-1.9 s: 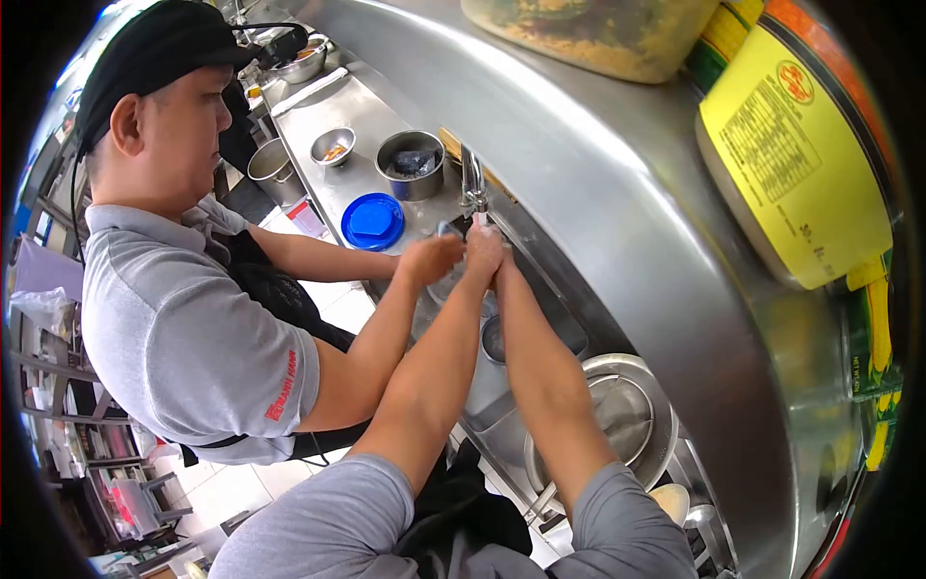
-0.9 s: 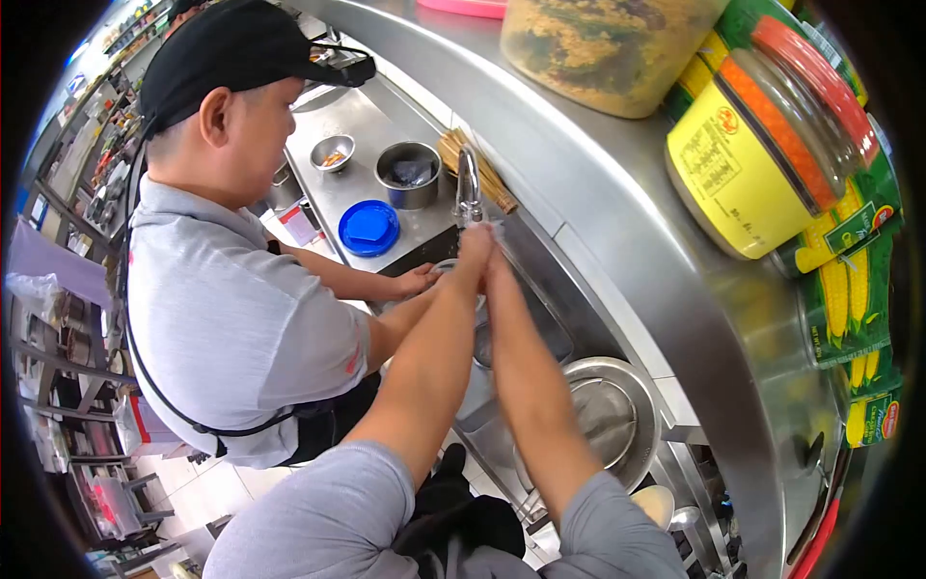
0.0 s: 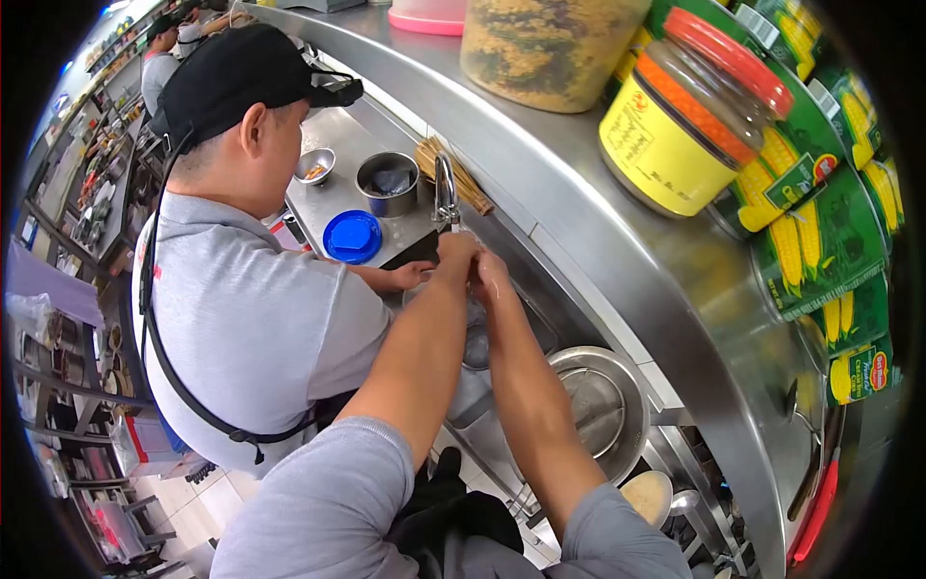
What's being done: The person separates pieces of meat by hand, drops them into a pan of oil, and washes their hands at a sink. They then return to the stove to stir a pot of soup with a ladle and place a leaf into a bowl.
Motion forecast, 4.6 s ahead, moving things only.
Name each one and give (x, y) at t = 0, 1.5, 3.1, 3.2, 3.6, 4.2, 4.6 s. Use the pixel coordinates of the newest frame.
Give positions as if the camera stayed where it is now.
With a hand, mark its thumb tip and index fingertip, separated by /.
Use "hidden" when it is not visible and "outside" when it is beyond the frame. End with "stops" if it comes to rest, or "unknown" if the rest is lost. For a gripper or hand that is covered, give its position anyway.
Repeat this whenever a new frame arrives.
long steel ladle with wooden handle: (696, 527) (696, 527) (652, 537) (650, 543) (606, 528) (576, 540) (592, 551)
left hand: (467, 235)/(459, 239) (522, 390)/(535, 370) outside outside outside outside outside
right hand: (471, 247)/(462, 246) (563, 558)/(581, 536) outside outside outside outside outside

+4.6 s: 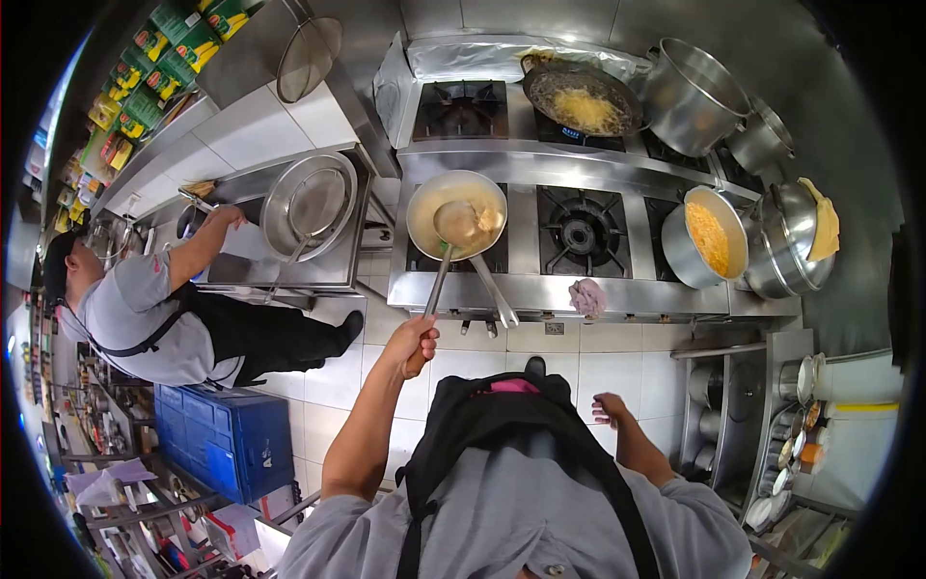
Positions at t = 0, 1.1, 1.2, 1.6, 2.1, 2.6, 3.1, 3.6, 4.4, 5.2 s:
long steel ladle with wooden handle: (440, 278) (440, 274) (438, 273) (441, 269) (457, 269) (459, 276) (462, 289) (459, 299) (463, 324) outside
green leafy vegetable piece: (447, 248) (447, 248) (447, 248) (447, 248) (447, 248) (447, 248) (488, 236) (484, 240) (454, 223) (350, 572)
left hand: (435, 319)/(433, 323) (444, 321)/(442, 325) (442, 321)/(439, 324) (446, 317)/(444, 318) (455, 322)/(454, 322) (461, 334)/(459, 329) (462, 364)/(450, 341) (459, 380)/(445, 356) (482, 364)/(479, 353) outside
right hand: (596, 397)/(595, 398) (604, 387)/(601, 389) (604, 386)/(602, 387) (602, 382)/(600, 384) (602, 378)/(600, 379) (600, 379)/(598, 381) (599, 381)/(597, 383) (597, 381)/(595, 383) (605, 330)/(608, 332) (528, 360)/(534, 359)

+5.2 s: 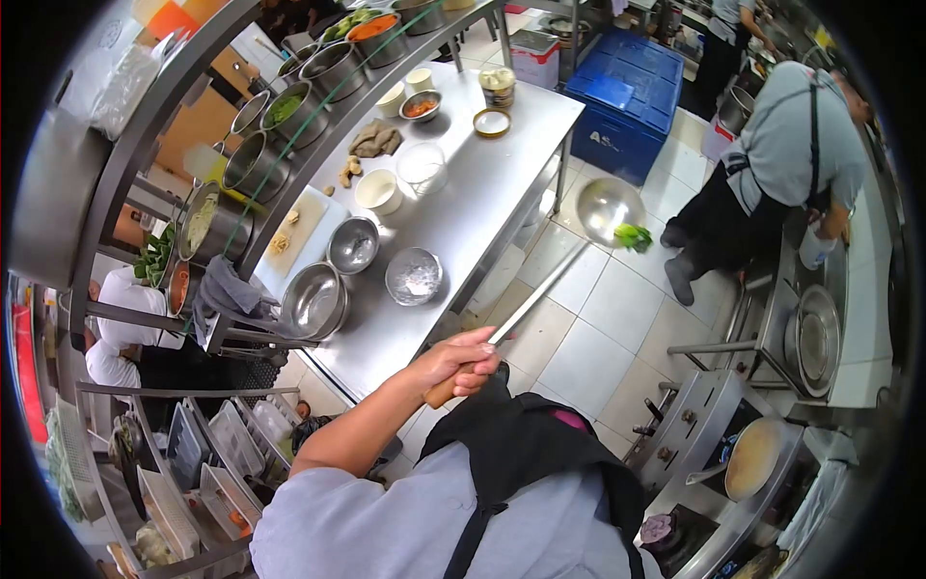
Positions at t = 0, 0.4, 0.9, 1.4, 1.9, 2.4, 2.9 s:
long steel ladle with wooden handle: (538, 292) (362, 225) (327, 220) (359, 264) (360, 283) (389, 300) (412, 302)
green leafy vegetable piece: (632, 236) (396, 139) (358, 144) (408, 186) (427, 217) (351, 240) (361, 255)
left hand: (494, 349)/(516, 338) (340, 290)/(357, 275) (312, 274)/(327, 261) (327, 322)/(349, 310) (337, 351)/(357, 338) (372, 359)/(379, 355) (395, 355)/(399, 356)
right hand: (634, 466)/(632, 472) (606, 434)/(607, 438) (594, 430)/(595, 435) (469, 205)/(470, 188) (447, 205)/(445, 202) (351, 231)/(352, 228) (422, 252)/(421, 247)

